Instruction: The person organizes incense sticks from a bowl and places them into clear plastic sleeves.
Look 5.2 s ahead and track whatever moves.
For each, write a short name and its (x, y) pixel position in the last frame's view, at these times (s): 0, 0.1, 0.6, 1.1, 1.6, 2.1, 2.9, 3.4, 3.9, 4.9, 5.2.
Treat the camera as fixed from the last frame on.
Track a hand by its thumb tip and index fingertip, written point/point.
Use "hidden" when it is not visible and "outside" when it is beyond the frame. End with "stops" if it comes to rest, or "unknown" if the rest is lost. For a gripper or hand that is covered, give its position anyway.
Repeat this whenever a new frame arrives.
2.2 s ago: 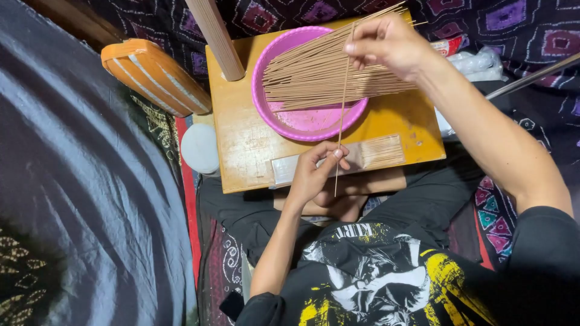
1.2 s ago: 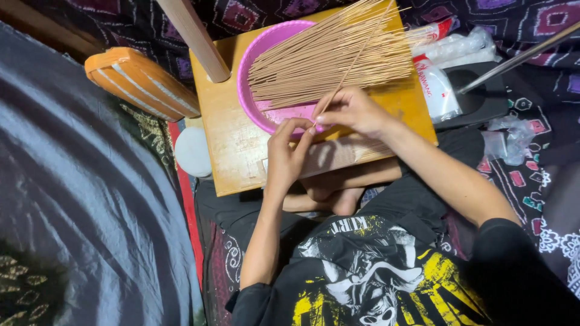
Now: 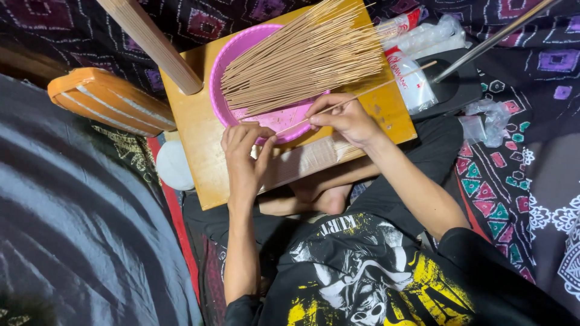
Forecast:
thin tan incense stick: (349, 100) (337, 102) (332, 103) (315, 122) (305, 113) (306, 98) (285, 112) (301, 107) (310, 102) (303, 115) (307, 114)
left hand: (276, 138)/(274, 136) (265, 138)/(264, 137) (259, 144)/(259, 144) (298, 161)/(299, 157) (301, 152)/(303, 147) (300, 158)/(303, 154) (310, 155)/(312, 149) (298, 158)/(300, 152) (289, 159)/(290, 155) (296, 160)/(300, 155) (293, 160)/(295, 156)
right hand: (311, 121)/(309, 114) (326, 112)/(325, 105) (379, 86)/(377, 79) (315, 117)/(313, 111) (302, 134)/(299, 125) (308, 81)/(305, 74) (293, 135)/(291, 129) (304, 73)/(304, 68) (326, 59)/(324, 53) (301, 112)/(299, 103) (308, 104)/(306, 98)

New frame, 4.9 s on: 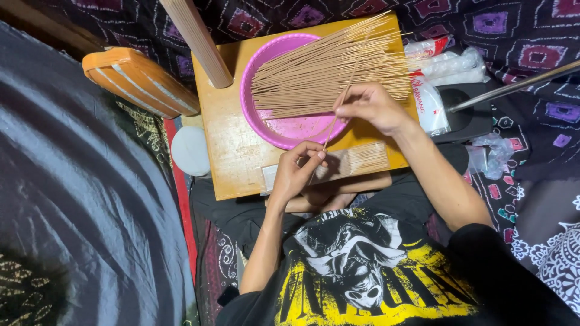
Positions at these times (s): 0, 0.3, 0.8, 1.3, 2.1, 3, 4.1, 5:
thin tan incense stick: (337, 114) (341, 114) (353, 106) (352, 104) (333, 115) (329, 98) (323, 109) (324, 118)
left hand: (324, 157)/(328, 152) (319, 157)/(322, 153) (304, 142)/(305, 139) (304, 136)/(303, 134) (327, 157)/(329, 153) (337, 132)/(341, 124) (321, 87)/(320, 84) (319, 79)/(318, 78)
right hand: (336, 111)/(335, 103) (344, 105)/(342, 99) (365, 98)/(364, 90) (362, 102)/(363, 94) (337, 94)/(336, 90) (341, 148)/(335, 148) (337, 168)/(336, 163) (342, 181)/(340, 175)

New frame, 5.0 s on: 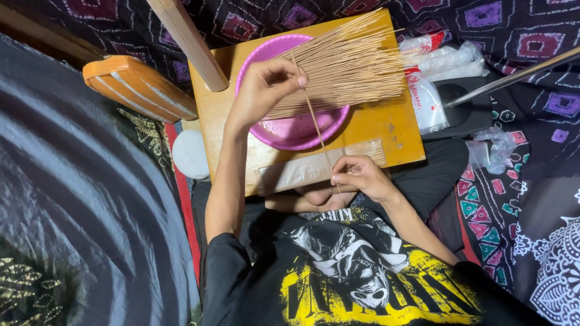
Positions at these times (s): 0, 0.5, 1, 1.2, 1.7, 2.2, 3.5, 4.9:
thin tan incense stick: (314, 120) (333, 89) (317, 122) (319, 104) (314, 119) (308, 105) (322, 130) (301, 132)
left hand: (306, 83)/(305, 82) (343, 141)/(339, 140) (296, 73)/(293, 68) (327, 120)/(322, 117) (287, 82)/(286, 81) (342, 131)/(339, 124) (267, 119)/(266, 114) (288, 133)/(285, 128)
right hand: (336, 182)/(334, 176) (339, 147)/(339, 148) (339, 176)/(338, 172) (337, 159)/(337, 153) (344, 170)/(347, 164) (341, 134)/(340, 126) (363, 144)/(359, 143) (351, 136)/(346, 133)

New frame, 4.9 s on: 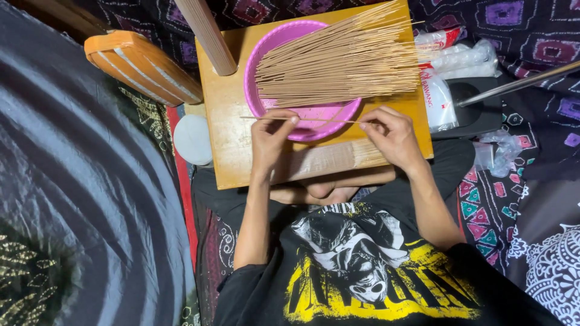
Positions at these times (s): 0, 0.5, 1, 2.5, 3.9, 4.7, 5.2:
thin tan incense stick: (313, 120) (297, 130) (332, 121) (334, 100) (360, 109) (343, 114) (332, 111)
left hand: (299, 120)/(297, 114) (325, 134)/(321, 127) (282, 129)/(278, 124) (341, 110)/(339, 106) (339, 159)/(343, 154) (327, 154)/(329, 153) (324, 151)/(329, 152)
right hand: (363, 127)/(359, 124) (347, 134)/(343, 131) (380, 121)/(375, 118) (344, 152)/(341, 145) (352, 113)/(352, 109) (347, 105)/(344, 101) (334, 111)/(331, 111)

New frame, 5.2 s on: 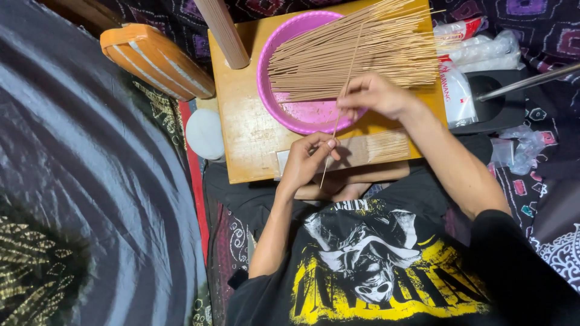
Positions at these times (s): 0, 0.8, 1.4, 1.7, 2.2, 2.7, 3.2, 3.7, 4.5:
thin tan incense stick: (343, 102) (348, 79) (342, 102) (329, 104) (342, 103) (335, 94) (339, 103) (339, 91) (352, 111)
left hand: (333, 143)/(339, 145) (336, 147)/(343, 148) (334, 148)/(340, 150) (327, 147)/(335, 149) (332, 146)/(339, 153) (325, 141)/(329, 140) (322, 140)/(324, 137) (316, 139)/(318, 135) (315, 134)/(318, 134)
right hand: (344, 103)/(341, 102) (357, 40)/(355, 43) (355, 59)/(354, 59) (371, 42)/(360, 29) (360, 43)/(360, 45) (325, 125)/(322, 124) (347, 84)/(344, 63) (403, 40)/(409, 17) (372, 107)/(370, 83)

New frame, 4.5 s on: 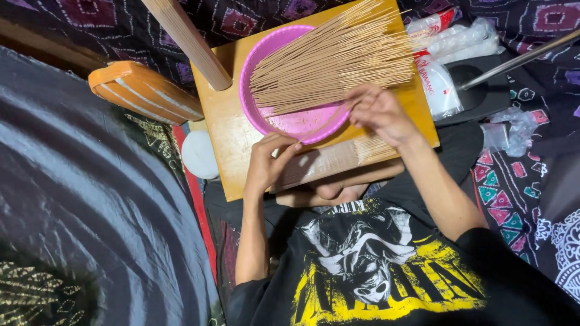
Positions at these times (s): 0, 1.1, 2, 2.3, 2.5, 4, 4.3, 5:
thin tan incense stick: (333, 120) (340, 116) (338, 119) (344, 108) (344, 105) (313, 95) (311, 114) (317, 118)
left hand: (299, 145)/(302, 145) (288, 145)/(288, 145) (292, 154)/(293, 153) (320, 153)/(325, 149) (315, 157)/(319, 155) (317, 117)/(324, 120) (300, 91)/(312, 94) (299, 113)/(298, 111)
right hand: (353, 113)/(348, 90) (385, 97)/(383, 89) (373, 103)/(370, 82) (337, 118)/(334, 114) (388, 52)/(387, 47) (330, 140)/(323, 141) (332, 160)/(327, 160) (369, 130)/(364, 129)

